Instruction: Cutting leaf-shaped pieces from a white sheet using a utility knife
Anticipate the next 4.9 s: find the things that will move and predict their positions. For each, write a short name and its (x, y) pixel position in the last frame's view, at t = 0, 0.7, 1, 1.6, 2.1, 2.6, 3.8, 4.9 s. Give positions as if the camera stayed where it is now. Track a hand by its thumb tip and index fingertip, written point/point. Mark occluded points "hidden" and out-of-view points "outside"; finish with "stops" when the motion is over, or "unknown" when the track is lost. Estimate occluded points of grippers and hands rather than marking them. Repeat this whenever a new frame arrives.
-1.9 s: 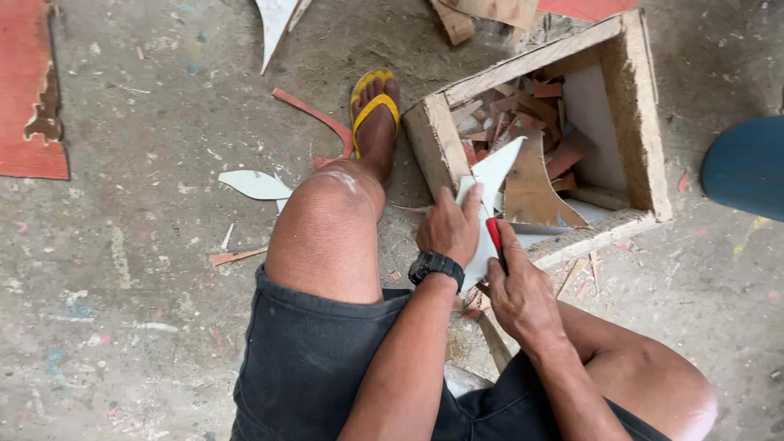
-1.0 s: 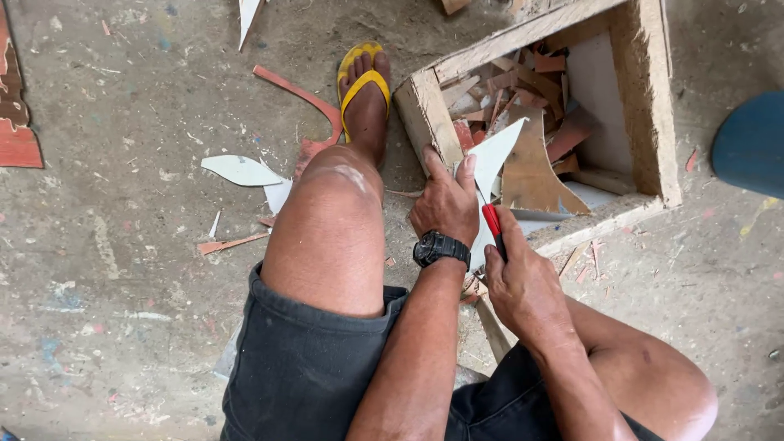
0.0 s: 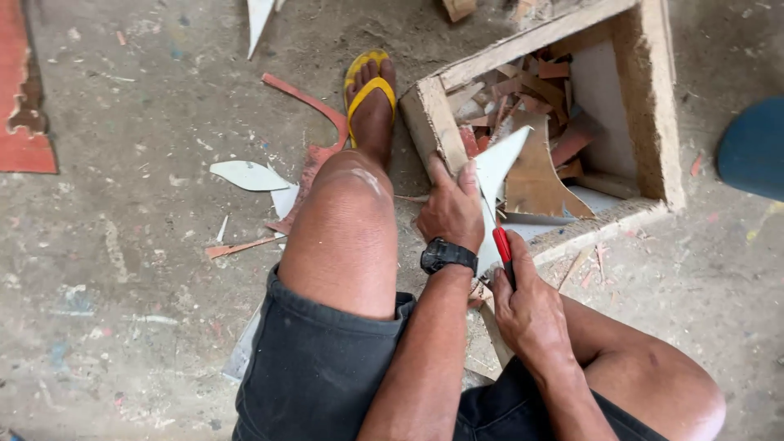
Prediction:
red-handled knife with long thin blade: (499, 235) (503, 229) (504, 236) (500, 221) (533, 287) (506, 241) (529, 278) (509, 244)
left hand: (469, 162)/(435, 156) (471, 178)/(437, 159) (474, 183)/(436, 162) (477, 185)/(438, 161) (474, 182)/(434, 161) (475, 185)/(438, 162) (478, 175)/(432, 155) (479, 175)/(433, 158)
right hand: (498, 274)/(508, 231) (508, 266)/(513, 224) (505, 277)/(515, 230) (505, 257)/(507, 214) (548, 344)/(552, 292) (508, 281)/(513, 232) (533, 323)/(539, 284) (513, 280)/(506, 245)

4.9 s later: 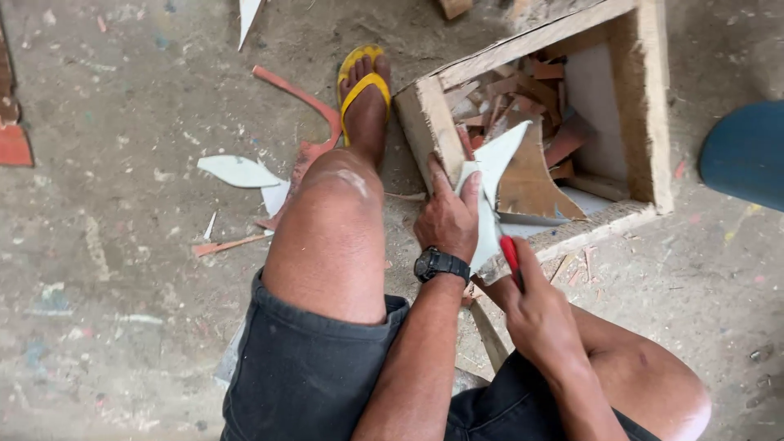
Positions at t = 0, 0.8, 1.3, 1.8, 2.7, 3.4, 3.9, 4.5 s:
red-handled knife with long thin blade: (506, 245) (494, 220) (495, 221) (494, 221) (495, 222) (504, 239) (541, 307) (529, 291)
left hand: (476, 175)/(430, 156) (473, 173)/(431, 149) (469, 208)/(441, 181) (472, 202)/(445, 188) (478, 210)/(459, 202) stops
right hand: (509, 281)/(503, 245) (497, 257)/(507, 214) (500, 256)/(505, 212) (499, 259)/(505, 213) (500, 256)/(503, 210) (508, 277)/(509, 228) (569, 393)/(571, 341) (542, 354)/(549, 300)

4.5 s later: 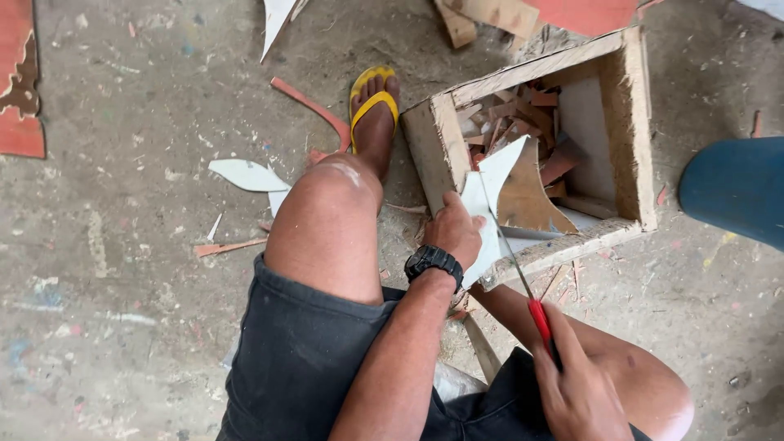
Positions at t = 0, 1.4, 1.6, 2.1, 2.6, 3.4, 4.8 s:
red-handled knife with long thin blade: (528, 290) (526, 279) (509, 275) (512, 272) (534, 309) (534, 311) (539, 320)
right hand: (540, 348)/(546, 300) (533, 326)/(537, 282) (507, 316)/(518, 268) (517, 318)/(529, 274) (549, 383)/(560, 329) (548, 380)/(558, 327) (562, 399)/(563, 354)

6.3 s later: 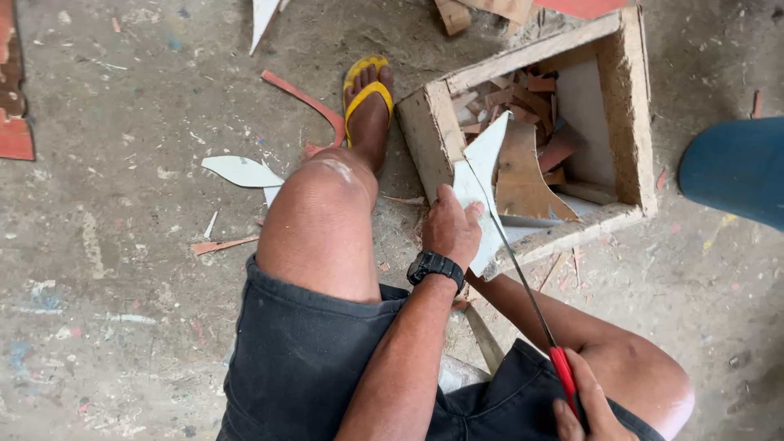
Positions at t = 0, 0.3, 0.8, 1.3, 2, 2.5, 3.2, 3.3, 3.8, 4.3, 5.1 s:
red-handled knife with long thin blade: (540, 318) (504, 250) (532, 307) (507, 260) (534, 312) (505, 259) (503, 250) (503, 252) (503, 252) (507, 254) (534, 312)
right hand: (562, 402)/(567, 353) (506, 285)/(509, 245) (542, 371)/(549, 323) (510, 301)/(514, 257) (550, 386)/(558, 331) (503, 298)/(513, 257) (501, 278)/(514, 243) (503, 281)/(512, 244) (502, 283)/(513, 246) (508, 283)/(512, 247) (551, 388)/(555, 336)

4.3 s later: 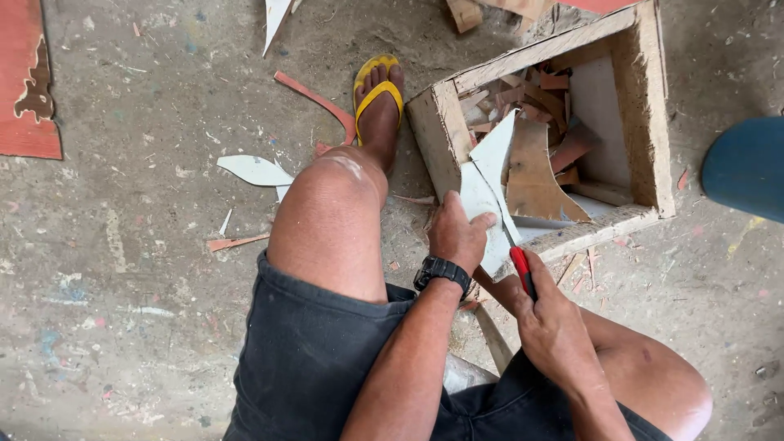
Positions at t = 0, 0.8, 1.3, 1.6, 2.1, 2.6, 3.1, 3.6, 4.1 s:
red-handled knife with long thin blade: (516, 254) (543, 313) (548, 319) (549, 325) (540, 297) (545, 330) (525, 287) (535, 310) (514, 261)
white pointed sheet piece: (485, 191) (483, 184) (478, 179) (481, 179) (474, 169) (476, 186) stops
left hand: (491, 215)/(464, 210) (490, 207)/(465, 203) (489, 206)/(467, 199) (489, 206)/(465, 201) (483, 196)/(460, 190) (487, 208)/(461, 209) (487, 210)/(462, 205) (486, 210)/(462, 206) (488, 209)/(451, 189)
right hand: (516, 283)/(522, 246) (559, 390)/(564, 338) (559, 393)/(575, 340) (562, 407)/(578, 351) (541, 344)/(553, 298) (553, 398)/(566, 346) (529, 330)/(535, 285) (540, 364)/(544, 312) (511, 294)/(520, 256)

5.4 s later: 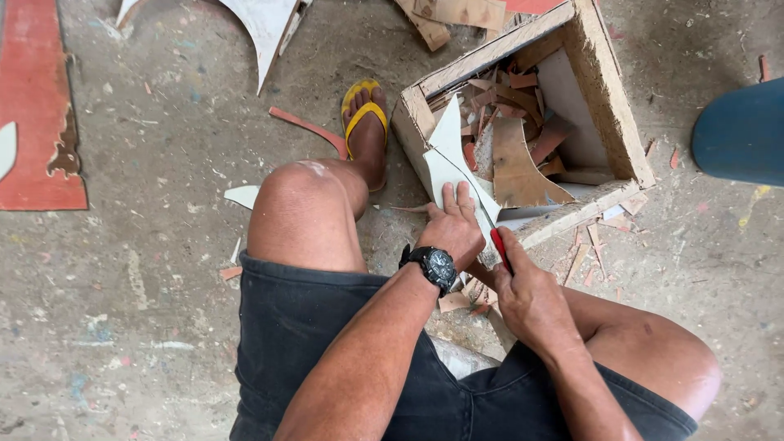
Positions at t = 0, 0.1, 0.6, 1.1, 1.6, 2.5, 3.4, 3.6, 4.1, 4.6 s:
red-handled knife with long thin blade: (497, 240) (496, 240) (494, 238) (510, 258) (530, 293) (532, 299) (495, 243) (494, 243) (493, 242) (493, 234)
right hand: (503, 266)/(506, 227) (500, 270)/(502, 230) (499, 265)/(500, 228) (516, 293)/(514, 259) (545, 356)/(548, 302) (546, 379)/(556, 318) (495, 270)/(501, 233) (498, 271)/(501, 235) (496, 270)/(500, 231) (493, 256)/(496, 222)

